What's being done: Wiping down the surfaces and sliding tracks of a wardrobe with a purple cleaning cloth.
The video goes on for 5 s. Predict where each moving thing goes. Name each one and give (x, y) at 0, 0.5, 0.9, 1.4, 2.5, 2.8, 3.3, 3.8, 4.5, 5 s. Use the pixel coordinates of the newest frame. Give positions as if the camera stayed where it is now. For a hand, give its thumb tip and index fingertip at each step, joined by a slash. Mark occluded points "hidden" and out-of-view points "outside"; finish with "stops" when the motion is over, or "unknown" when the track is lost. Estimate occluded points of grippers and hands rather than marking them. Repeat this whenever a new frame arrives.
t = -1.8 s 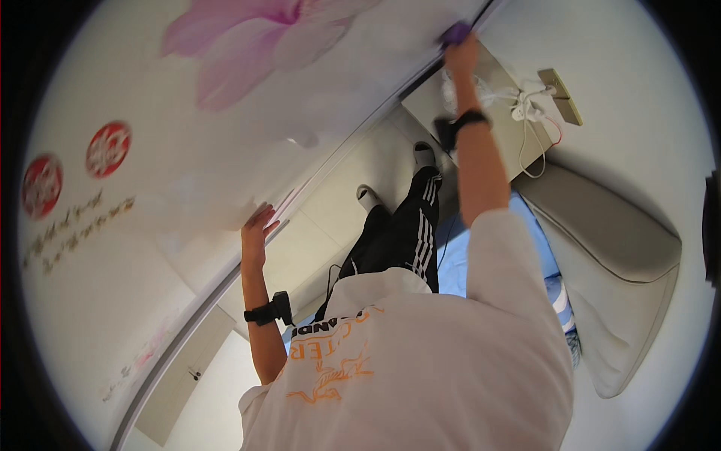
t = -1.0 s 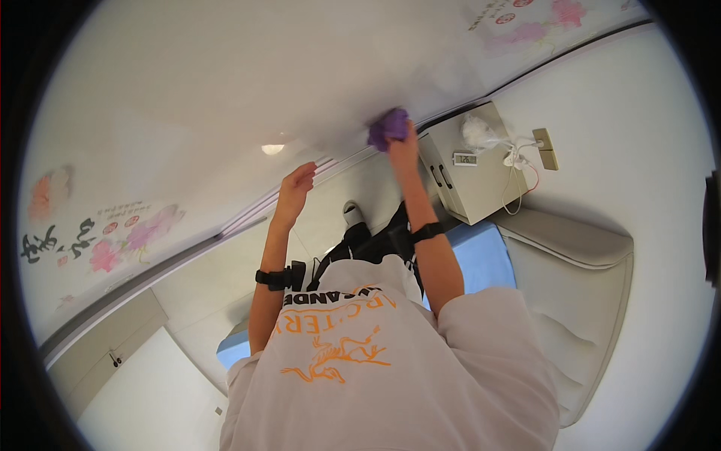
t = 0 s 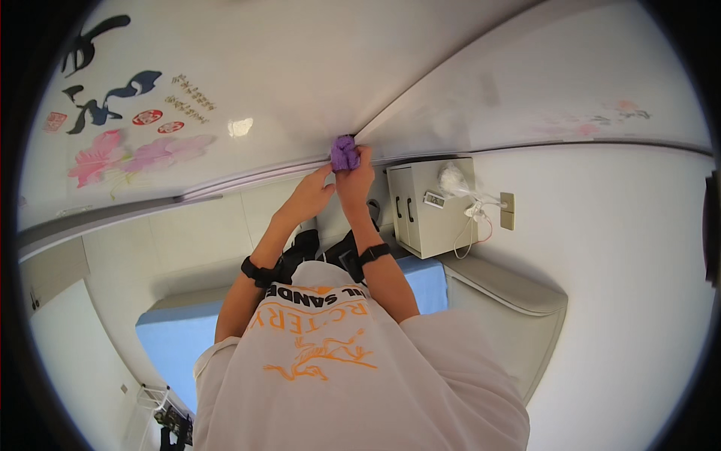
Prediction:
purple cleaning cloth: (344, 153) (332, 167) (347, 156) (498, 55) hidden hidden (626, 33) (674, 182) hidden hidden
left hand: (331, 180)/(338, 161) (291, 203)/(294, 188) (324, 177)/(335, 151) (426, 130)/(490, 31) (472, 144)/(540, 69) (437, 158)/(504, 77) unknown
right hand: (339, 155)/(353, 146) (328, 165)/(334, 168) (344, 154)/(342, 157) (481, 63)/(498, 63) unknown

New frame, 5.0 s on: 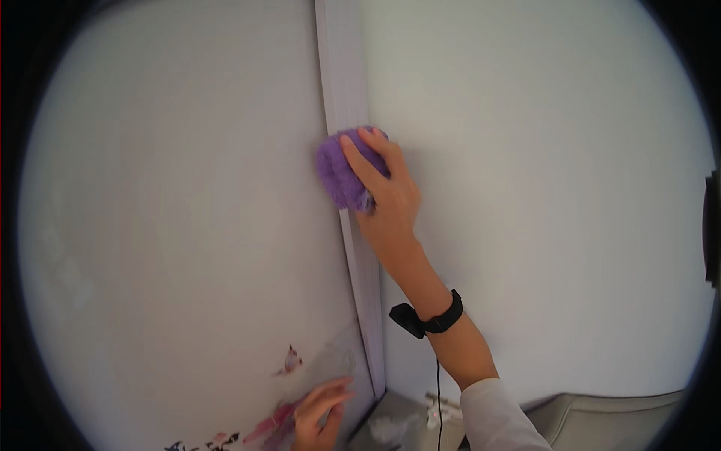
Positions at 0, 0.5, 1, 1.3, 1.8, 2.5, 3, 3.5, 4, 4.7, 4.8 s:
purple cleaning cloth: (347, 169) (340, 187) (372, 329) (383, 373) (381, 332) (388, 378) (380, 385) (346, 428) (343, 431) (340, 440) (341, 439)
left hand: (342, 403)/(352, 389) (350, 350)/(360, 331) (359, 396)/(367, 384) (368, 411)/(375, 402) (350, 422)/(358, 415) (348, 442)/(354, 434) outside/(355, 442) outside outside outside outside
right hand: (359, 174)/(350, 139) (352, 196)/(347, 169) (371, 336)/(368, 322) (384, 377)/(386, 361) (380, 346)/(394, 329) (381, 383)/(392, 379) (368, 391)/(388, 384) (340, 437)/(340, 432) (338, 439)/(354, 429) (338, 441)/(347, 432) (339, 442)/(347, 433)

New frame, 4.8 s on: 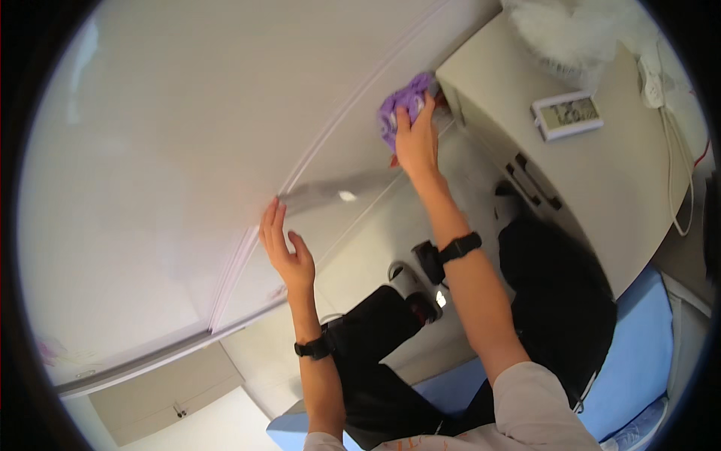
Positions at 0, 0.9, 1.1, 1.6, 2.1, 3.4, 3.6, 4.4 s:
purple cleaning cloth: (404, 105) (437, 151) (431, 165) (392, 116) (389, 162) (365, 200) (389, 198) (303, 199)
left hand: (288, 231)/(285, 204) (277, 230)/(254, 214) (277, 231)/(257, 214) (288, 230)/(274, 204) (294, 226)/(277, 205) (291, 247)/(274, 217) (290, 250)/(271, 220) (279, 254)/(269, 227)
right hand: (397, 109)/(425, 94) (438, 150)/(448, 141) (432, 160)/(437, 155) (388, 131)/(415, 102) (379, 171)/(401, 154) (358, 214)/(373, 192) (384, 201)/(398, 189) (301, 222)/(313, 183)

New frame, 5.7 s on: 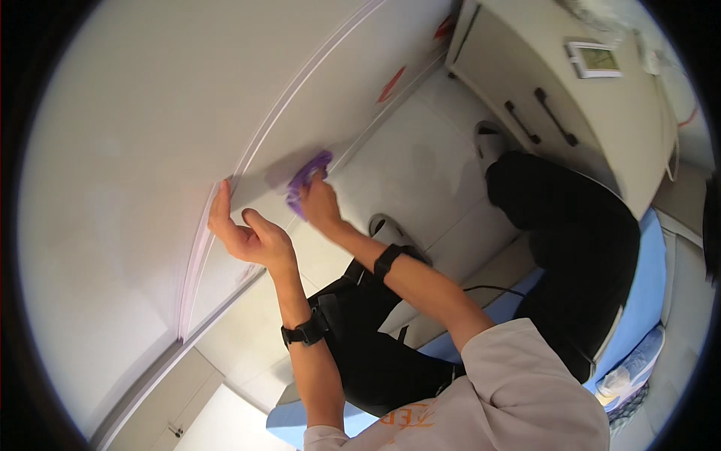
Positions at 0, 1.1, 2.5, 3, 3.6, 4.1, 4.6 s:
purple cleaning cloth: (306, 178) (341, 180) (258, 206) (341, 173) (279, 210) (290, 214) (332, 189)
left hand: (244, 210)/(225, 179) (235, 246)/(219, 222) (219, 256)/(209, 238) (217, 253)/(207, 233) (215, 272)/(202, 259) (210, 278)/(204, 263) (214, 270)/(204, 259)
right hand: (301, 182)/(316, 169) (336, 177)/(337, 169) (260, 222)/(268, 178) (333, 171)/(342, 154) (270, 222)/(290, 189) (284, 223)/(299, 196) (320, 188)/(325, 174)

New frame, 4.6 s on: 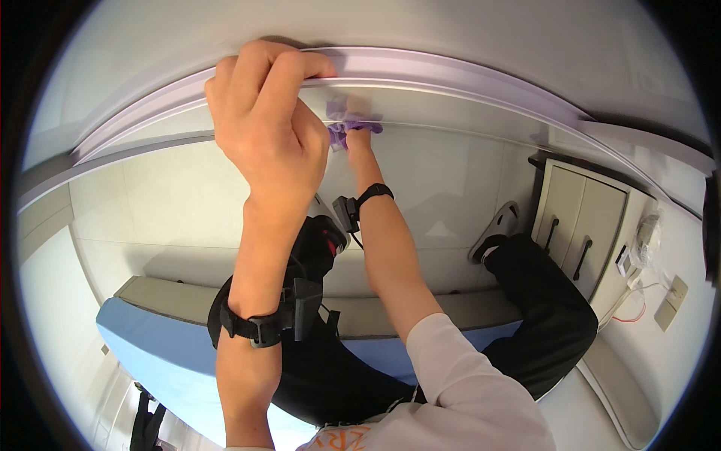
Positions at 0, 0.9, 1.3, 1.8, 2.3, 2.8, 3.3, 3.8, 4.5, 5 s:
purple cleaning cloth: (351, 129) (307, 100) (347, 116) (321, 119) (279, 114) (310, 127) (266, 127) (234, 128) (251, 135) (208, 136)
left hand: (285, 97)/(324, 67) (200, 107)/(217, 77) (197, 94)/(228, 68) (189, 137)/(201, 108) (172, 154)/(177, 107) (181, 147)/(190, 82) (131, 173)/(120, 136) (149, 162)/(153, 137) (145, 162)/(154, 150) (141, 162)/(146, 147)
right hand: (345, 118)/(358, 111) (277, 116)/(325, 98) (312, 118)/(327, 104) (311, 115)/(348, 103) (254, 124)/(297, 111) (299, 119)/(309, 111) (269, 117)/(257, 114) (239, 118)/(223, 122) (257, 127)/(244, 129) (207, 131)/(201, 128)

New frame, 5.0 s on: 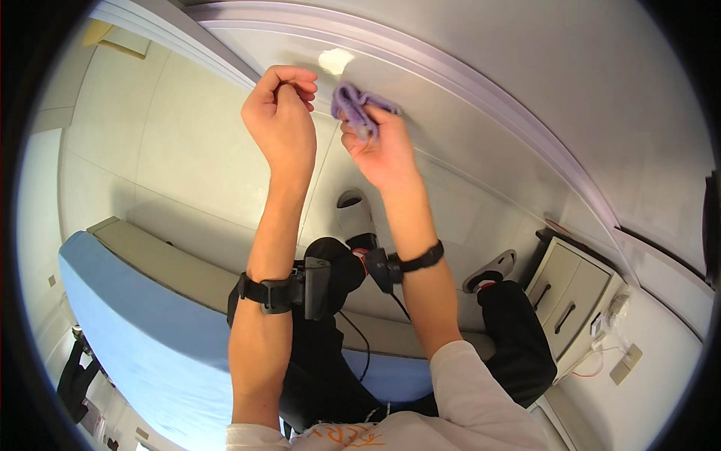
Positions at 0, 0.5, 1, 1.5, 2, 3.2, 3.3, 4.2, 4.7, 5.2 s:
purple cleaning cloth: (359, 108) (358, 130) (359, 77) (362, 125) (335, 52) (301, 105) (308, 105) (373, 14) (287, 24) (248, 20)
left hand: (290, 86)/(315, 75) (291, 84)/(304, 63) (259, 85)/(256, 61) (260, 77)/(254, 53) (251, 87)/(244, 61) (232, 99)/(230, 65) (233, 99)/(231, 65) (235, 97)/(233, 64) (242, 96)/(239, 66) (245, 89)/(238, 63)
right hand: (362, 103)/(356, 96) (365, 124)/(360, 116) (383, 77)/(370, 85) (364, 117)/(363, 113) (357, 44)/(332, 55) (302, 98)/(299, 97) (304, 102)/(302, 100) (395, 31)/outside (306, 58)/(308, 11) (283, 44)/(290, 19)

